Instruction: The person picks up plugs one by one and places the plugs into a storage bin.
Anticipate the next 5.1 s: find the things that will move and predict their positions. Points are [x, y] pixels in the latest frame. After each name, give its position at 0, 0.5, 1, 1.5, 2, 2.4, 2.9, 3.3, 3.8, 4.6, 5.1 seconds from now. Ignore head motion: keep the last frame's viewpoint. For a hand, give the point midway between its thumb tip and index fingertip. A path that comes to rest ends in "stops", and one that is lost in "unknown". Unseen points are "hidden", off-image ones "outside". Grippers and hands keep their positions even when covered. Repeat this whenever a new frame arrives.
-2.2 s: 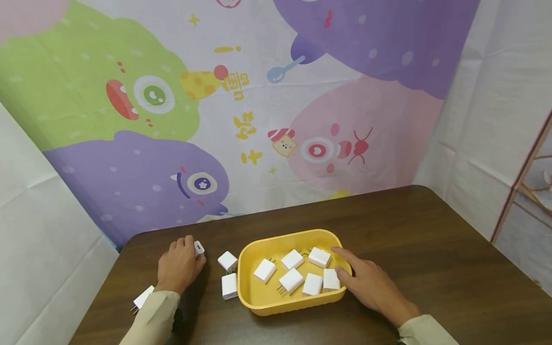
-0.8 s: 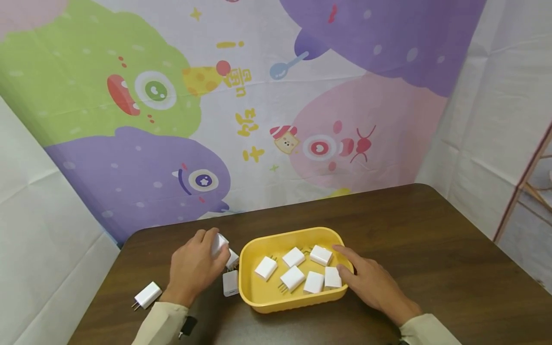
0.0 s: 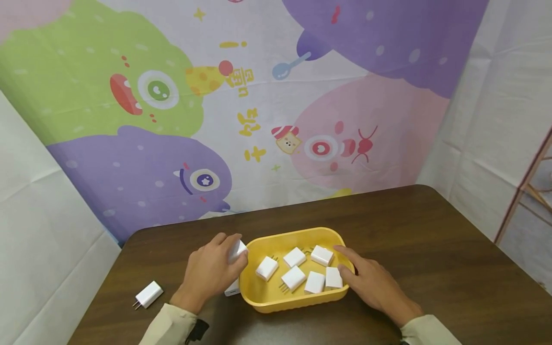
white charger plug: [237, 250] [252, 258] [263, 265] [269, 274] [275, 269] [286, 260] [295, 253] [299, 252] [299, 253] [295, 256] [295, 256]
left hand: [242, 241] [256, 250] [269, 257] [272, 267] [278, 265] [286, 258] [294, 252] [297, 252] [298, 251] [293, 247] [278, 243]

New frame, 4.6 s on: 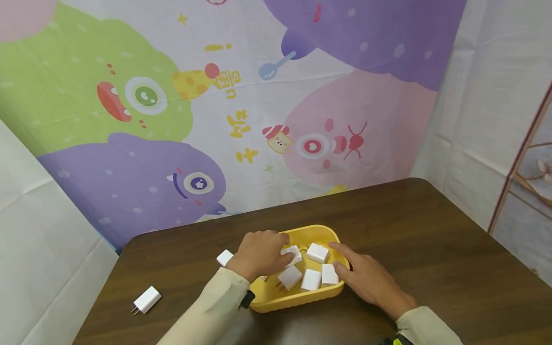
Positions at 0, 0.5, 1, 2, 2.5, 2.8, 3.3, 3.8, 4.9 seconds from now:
white charger plug: [147, 299] [147, 299] [147, 299] [147, 299] [147, 299] [147, 299] [151, 295] [155, 291] [160, 289]
left hand: [288, 246] [272, 242] [251, 246] [223, 264] [204, 272] [192, 272] [174, 277] [166, 281] [167, 284]

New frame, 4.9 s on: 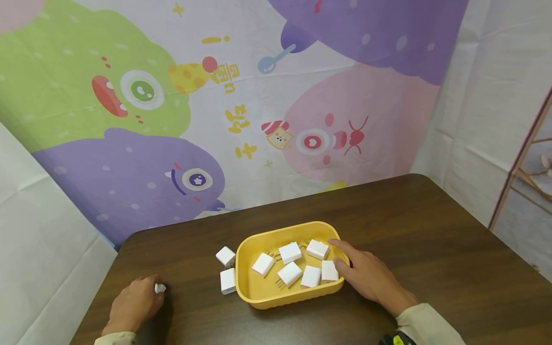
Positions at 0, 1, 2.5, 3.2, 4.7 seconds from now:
white charger plug: [159, 287] [168, 281] [199, 263] [219, 255] [275, 248]
left hand: [166, 282] [174, 272] [206, 252] [224, 246] [277, 239]

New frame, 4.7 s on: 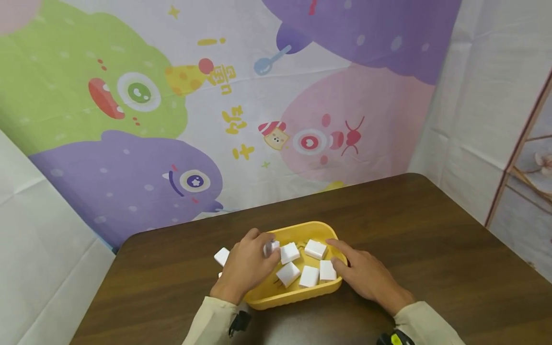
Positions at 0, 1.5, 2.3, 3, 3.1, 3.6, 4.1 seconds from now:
white charger plug: [272, 248] [301, 246] [312, 245] [315, 258] [315, 259] [313, 261] [310, 259]
left hand: [275, 239] [301, 241] [313, 241] [317, 242] [316, 242] [315, 242] [304, 242]

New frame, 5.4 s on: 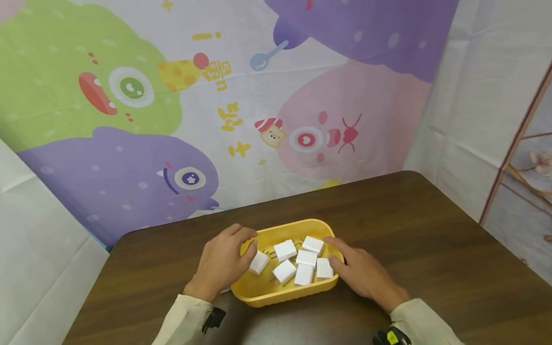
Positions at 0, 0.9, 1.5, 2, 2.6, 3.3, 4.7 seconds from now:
white charger plug: [222, 255] [222, 255] [222, 255] [222, 257] [222, 257] [219, 256] [209, 253]
left hand: [255, 237] [225, 243] [213, 249] [219, 247] [222, 251] [221, 253] [210, 249]

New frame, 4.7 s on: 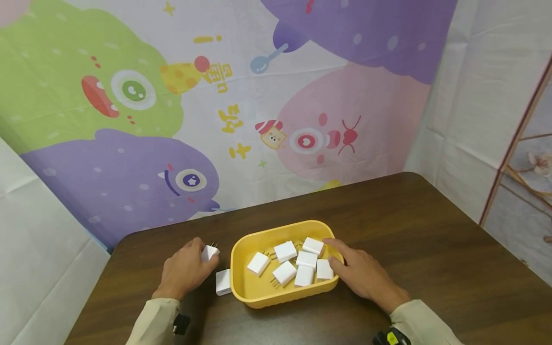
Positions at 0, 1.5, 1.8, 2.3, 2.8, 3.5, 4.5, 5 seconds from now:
white charger plug: [210, 254] [231, 245] [239, 249] [247, 256] [256, 265] [257, 270] [264, 283] [264, 283]
left hand: [211, 250] [232, 242] [240, 245] [249, 252] [259, 260] [261, 266] [260, 259] [242, 247]

